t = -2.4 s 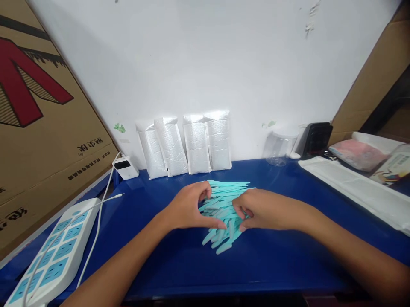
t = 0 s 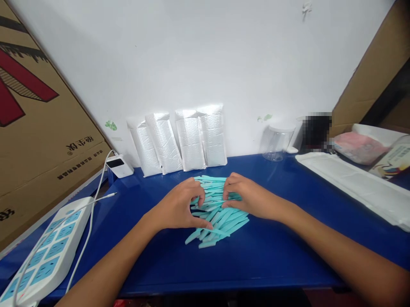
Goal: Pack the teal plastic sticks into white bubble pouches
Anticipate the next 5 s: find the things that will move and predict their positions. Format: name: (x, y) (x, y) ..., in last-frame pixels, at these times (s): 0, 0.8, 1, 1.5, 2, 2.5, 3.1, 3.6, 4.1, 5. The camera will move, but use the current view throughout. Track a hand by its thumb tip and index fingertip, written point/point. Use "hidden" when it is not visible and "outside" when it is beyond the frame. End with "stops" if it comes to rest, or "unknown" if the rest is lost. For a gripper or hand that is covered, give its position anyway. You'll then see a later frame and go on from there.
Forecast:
single teal plastic stick: hidden hidden hidden hidden hidden hidden hidden hidden (189, 184) (223, 192)
left hand: (214, 232)/(199, 208) (197, 243)/(183, 230) (196, 231)/(189, 220) (195, 224)/(187, 221) (212, 224)/(202, 224) (234, 259)/(228, 210) (211, 243)/(218, 188) (194, 202)/(189, 199) (184, 190)/(177, 194) (210, 200)/(210, 207)
right hand: (221, 209)/(225, 204) (219, 239)/(224, 231) (223, 216)/(228, 215) (244, 224)/(246, 216) (246, 239)/(253, 217) (242, 233)/(244, 214) (236, 236)/(239, 218) (228, 250)/(224, 226) (217, 240)/(226, 225) (230, 213)/(245, 202)

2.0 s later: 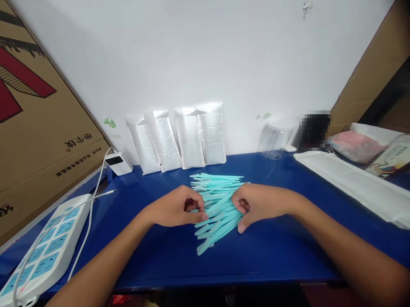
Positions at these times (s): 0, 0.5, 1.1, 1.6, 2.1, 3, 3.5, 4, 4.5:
white bubble pouch: (212, 134) (212, 134) (212, 134) (212, 134) (212, 134) (212, 134) (212, 134) (211, 133) (236, 125)
single teal plastic stick: hidden hidden hidden hidden (188, 181) (221, 190) hidden hidden hidden
left hand: (209, 220)/(200, 220) (231, 254)/(226, 207) (209, 239)/(216, 185) (193, 200)/(187, 196) (182, 187)/(175, 191) (208, 197)/(208, 204) (211, 199)/(213, 199) (202, 187)/(203, 183) (207, 191)/(203, 170)
right hand: (243, 235)/(250, 214) (239, 229)/(242, 211) (233, 233)/(237, 215) (225, 246)/(222, 223) (215, 236)/(224, 222) (228, 210)/(243, 199) (236, 176)/(240, 178) (217, 149)/(221, 143) (230, 143)/(240, 146)

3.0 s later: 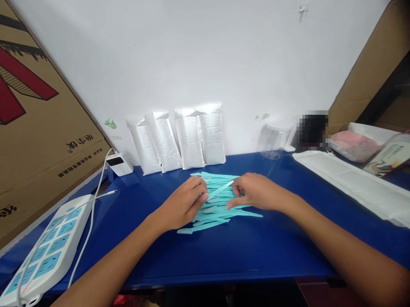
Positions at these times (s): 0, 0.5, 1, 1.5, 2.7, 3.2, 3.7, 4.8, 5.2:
white bubble pouch: (211, 134) (211, 134) (211, 134) (234, 126) (180, 172) (176, 175) (192, 172) (183, 164) (164, 166)
pile of teal plastic sticks: (217, 204) (219, 201) (209, 209) stops
left hand: (208, 197)/(208, 204) (210, 198)/(213, 199) (201, 187)/(203, 183) (206, 191)/(203, 171) (173, 163)/(178, 160) (176, 167)/(177, 157) (187, 167)/(190, 164) (196, 184)/(184, 155) (194, 178)/(172, 152)
right hand: (227, 210)/(242, 199) (235, 176)/(239, 178) (216, 149)/(220, 144) (229, 143)/(239, 147) (219, 169)/(207, 170) (219, 168)/(220, 177) (234, 150)/(226, 159) (225, 169)/(219, 170) (208, 184)/(204, 186)

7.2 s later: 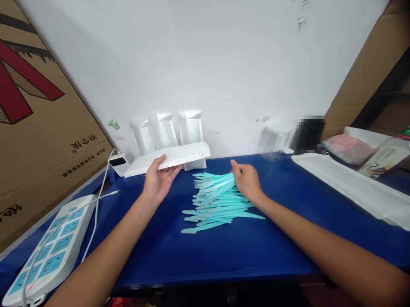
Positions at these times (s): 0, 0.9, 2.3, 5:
white bubble pouch: (170, 159) (179, 165) (167, 160) hidden
left hand: (166, 158)/(165, 155) (190, 169)/(179, 156) (146, 149)/(161, 151) (193, 167)/(196, 175)
right hand: (231, 161)/(233, 177) (220, 166)/(215, 173) (229, 177)/(250, 182) unknown

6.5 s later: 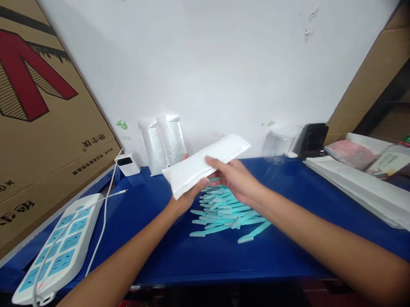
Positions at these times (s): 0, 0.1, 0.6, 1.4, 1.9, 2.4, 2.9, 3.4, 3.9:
white bubble pouch: (206, 164) (201, 169) (195, 170) (200, 170) (205, 166) (205, 161) (206, 163) (209, 163) (211, 169)
bunch of teal plastic sticks: hidden hidden hidden hidden hidden (262, 161) (270, 171) (287, 177) (287, 177)
left hand: (207, 176)/(200, 162) (193, 167)/(187, 158) (193, 164)/(186, 161) (198, 169)/(196, 162) (192, 165)/(191, 161) (187, 166)/(187, 161) (187, 166)/(188, 161) (188, 161)/(190, 159) (193, 169)/(197, 156)
right hand: (206, 156)/(205, 159) (206, 173)/(203, 172) (226, 174)/(220, 171) (235, 180)/(235, 179) (237, 164)/(249, 172) (262, 153)/(282, 160) (273, 164)/(288, 170) (257, 161)/(254, 165) (241, 176)/(241, 176)

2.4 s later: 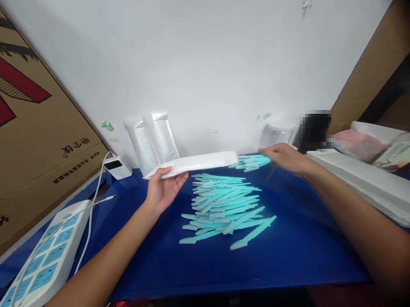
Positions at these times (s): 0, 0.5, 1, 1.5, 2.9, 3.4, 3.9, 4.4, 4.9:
white bubble pouch: (194, 163) (195, 164) (197, 165) (198, 172) (195, 163) (176, 169) (176, 166) (186, 170) (177, 169)
bunch of teal plastic sticks: (252, 162) (265, 170) (278, 181) stops
bunch of teal plastic sticks: hidden hidden hidden hidden hidden (229, 173) (265, 170) (268, 175) (268, 175)
left hand: (173, 169)/(175, 163) (174, 169)/(176, 163) (174, 164)/(177, 162) (173, 176)/(183, 158) (204, 183)/(193, 157) (177, 163)/(177, 161) (171, 160)/(175, 160) (164, 156)/(181, 161) (163, 163)/(177, 161)
right hand: (257, 150)/(278, 157) (271, 161)/(286, 166) (252, 159)/(249, 163) (234, 178)/(234, 177) (228, 180)/(230, 182) (231, 166)/(250, 177) (274, 162)/(294, 167) (274, 165)/(282, 168) (219, 188)/(218, 185)

